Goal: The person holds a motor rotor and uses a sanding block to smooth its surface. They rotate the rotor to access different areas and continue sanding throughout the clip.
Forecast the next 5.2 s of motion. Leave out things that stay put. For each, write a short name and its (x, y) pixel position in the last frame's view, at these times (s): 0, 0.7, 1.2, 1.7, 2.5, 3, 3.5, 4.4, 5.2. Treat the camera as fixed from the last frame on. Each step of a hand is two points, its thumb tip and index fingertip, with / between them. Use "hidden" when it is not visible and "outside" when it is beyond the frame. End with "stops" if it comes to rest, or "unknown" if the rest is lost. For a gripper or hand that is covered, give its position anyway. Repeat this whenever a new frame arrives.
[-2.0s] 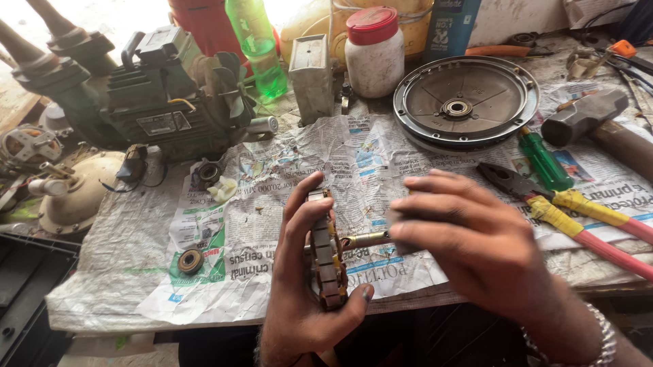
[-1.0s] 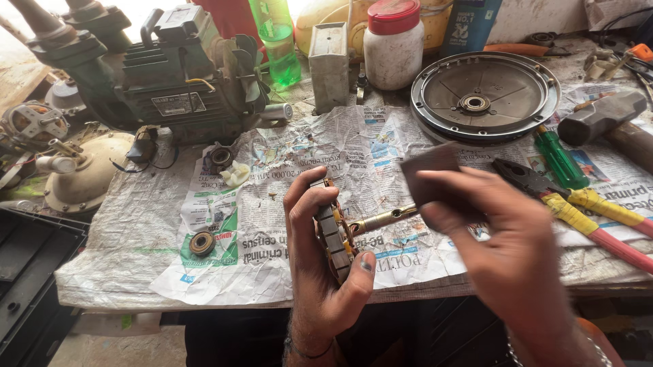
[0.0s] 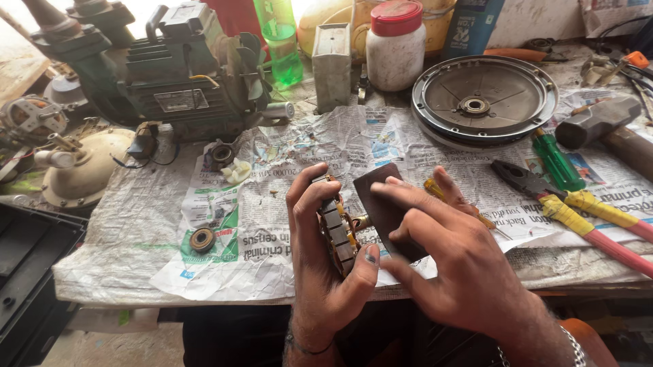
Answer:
motor rotor with copper windings and shaft: (337, 228) (350, 230) (350, 228) (355, 224) (353, 217) (374, 215) (363, 215) (351, 215) (363, 217)
dark brown sanding block: (390, 209) (387, 206) (384, 204) (386, 204) (387, 192) (388, 186) (391, 185) (397, 185) (402, 184)
left hand: (371, 251)/(335, 190) (377, 256)/(348, 193) (382, 254)/(355, 190) (388, 250)/(360, 188) (375, 243)/(347, 162) (397, 237)/(372, 167) (390, 234)/(362, 167) (375, 240)/(349, 167) (387, 239)/(355, 165)
right hand: (384, 262)/(402, 243) (385, 245)/(366, 180) (390, 235)/(382, 171) (393, 243)/(389, 179) (397, 230)/(385, 176) (406, 230)/(388, 177) (403, 238)/(395, 178) (397, 243)/(394, 179) (413, 241)/(402, 181)

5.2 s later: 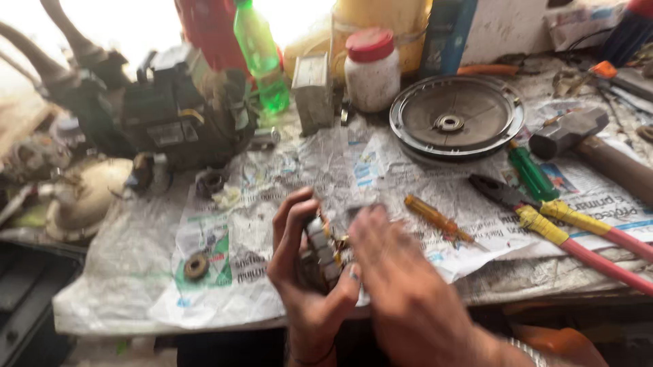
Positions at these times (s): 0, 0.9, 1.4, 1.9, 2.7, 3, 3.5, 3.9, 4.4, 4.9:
motor rotor with copper windings and shaft: (324, 250) (329, 255) (327, 256) (319, 261) (311, 259) (310, 259) (299, 261) (290, 253) (294, 255) (304, 260)
dark brown sanding block: (363, 214) (364, 217) (364, 219) (360, 237) (378, 246) (386, 250) (359, 254) (381, 190) (368, 234) (363, 240)
left hand: (349, 270)/(315, 200) (351, 279)/(323, 210) (353, 277)/(321, 208) (343, 285)/(313, 210) (331, 290)/(308, 206) (331, 289)/(308, 207) (320, 287)/(295, 207) (315, 278)/(287, 197) (319, 281)/(293, 202) (328, 285)/(299, 206)
right hand: (377, 269)/(362, 212) (397, 263)/(372, 224) (380, 263)/(346, 211) (370, 258)/(355, 242) (367, 220)/(371, 227) (358, 275)/(367, 258) (360, 298)/(368, 261) (400, 188)/(368, 182) (379, 258)/(379, 250) (363, 273)/(342, 221)

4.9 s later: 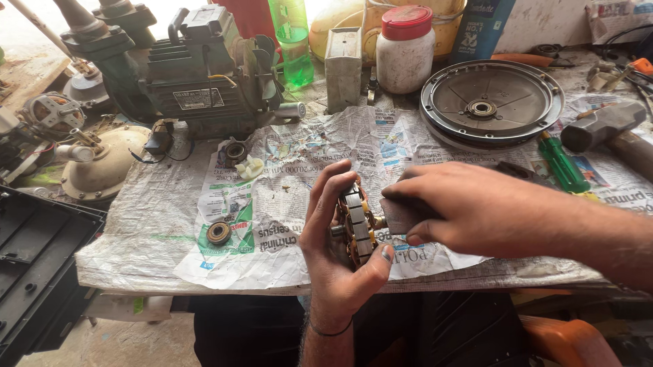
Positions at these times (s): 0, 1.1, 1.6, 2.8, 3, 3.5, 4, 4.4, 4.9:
motor rotor with copper windings and shaft: (358, 226) (373, 233) (350, 225) (359, 219) stops
dark brown sanding block: (406, 214) hidden hidden (475, 208) (448, 219) (433, 212) (414, 221) (412, 226) (406, 217)
left hand: (382, 252)/(355, 173) (397, 261)/(368, 181) (372, 250)/(344, 180) (384, 247)/(344, 165) (390, 245)/(351, 170) (394, 248)/(355, 181) (388, 248)/(354, 184) (395, 246)/(360, 181) (392, 244)/(360, 175)
right hand: (407, 246)/(383, 195) (397, 241)/(396, 231) (392, 238)/(400, 227) (468, 208)/(466, 147) (443, 208)/(439, 181) (419, 212)/(411, 187) (399, 209)/(402, 191) (398, 217)/(396, 194) (394, 216)/(388, 192)

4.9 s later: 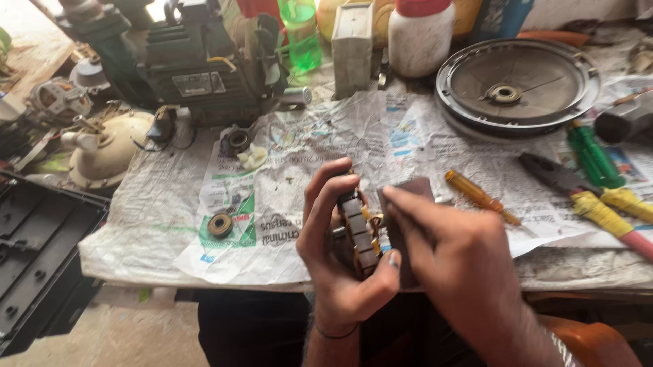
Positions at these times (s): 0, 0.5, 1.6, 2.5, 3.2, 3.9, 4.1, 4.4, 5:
motor rotor with copper windings and shaft: (358, 229) (376, 231) (377, 225) (367, 221) (364, 221) (354, 220) (357, 219) (362, 222) (362, 225)
dark brown sanding block: (410, 224) (424, 231) (426, 237) (422, 221) (419, 218) (454, 215) (453, 214) (448, 221) (456, 225)
left hand: (392, 257)/(358, 177) (402, 261)/(371, 188) (401, 257)/(373, 176) (396, 252)/(366, 177) (390, 247)/(359, 172) (383, 252)/(348, 170) (383, 252)/(350, 169) (390, 255)/(354, 173) (390, 255)/(354, 173)
right hand: (397, 222)/(392, 195) (408, 224)/(403, 197) (402, 220)/(393, 186) (405, 249)/(400, 196) (395, 259)/(395, 195) (469, 221)/(445, 175) (479, 229)/(467, 166) (457, 228)/(442, 176) (474, 215)/(436, 188)

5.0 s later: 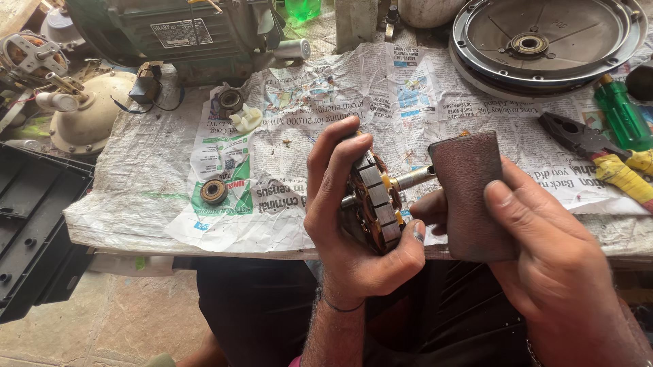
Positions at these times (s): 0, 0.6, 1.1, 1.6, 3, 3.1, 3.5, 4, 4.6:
motor rotor with copper windings and shaft: (377, 199) (375, 199) (377, 202) (381, 203) (382, 201) (382, 202) (379, 200) (359, 187) (377, 173)
dark brown sanding block: (473, 198) (461, 183) (442, 190) (431, 181) (440, 196) (427, 177) (425, 179) (424, 181) (432, 171)
left hand: (405, 230)/(369, 143) (405, 233)/(368, 145) (410, 235)/(368, 149) (412, 236)/(374, 151) (411, 237)/(380, 157) (411, 236)/(380, 157) (409, 237)/(378, 156) (386, 220)/(342, 115) (419, 203)/(358, 106)
right hand: (495, 188)/(453, 159) (465, 209)/(459, 167) (425, 214)/(421, 171) (418, 196)/(406, 162) (436, 198)/(424, 177) (441, 203)/(430, 185) (411, 183)/(401, 152) (414, 196)/(406, 160) (427, 178)/(422, 149)

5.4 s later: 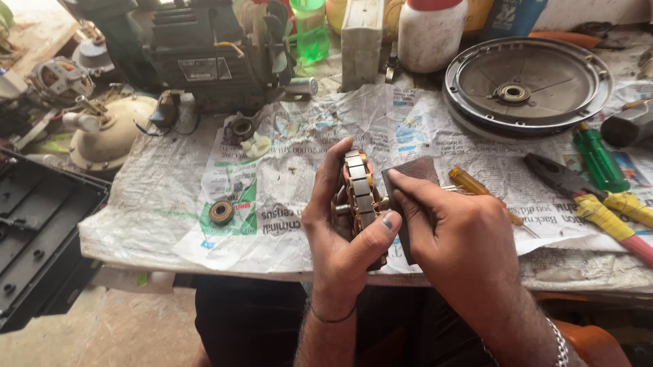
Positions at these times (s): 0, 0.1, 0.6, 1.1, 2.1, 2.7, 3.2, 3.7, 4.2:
dark brown sanding block: (413, 202) (423, 217) (421, 215) (423, 186) (421, 204) (418, 205) (428, 202) (421, 181) (399, 174)
left hand: (387, 219)/(349, 142) (393, 223)/(350, 142) (399, 229)/(353, 144) (403, 232)/(351, 142) (397, 236)/(349, 146) (394, 240)/(349, 146) (394, 239)/(348, 148) (397, 238)/(348, 149) (399, 243)/(351, 146)
right hand: (396, 204)/(393, 173) (396, 204)/(390, 174) (403, 209)/(395, 183) (400, 210)/(405, 179) (398, 219)/(390, 198) (396, 215)/(386, 200) (410, 194)/(399, 184) (391, 179)/(385, 164) (381, 172)/(371, 165)

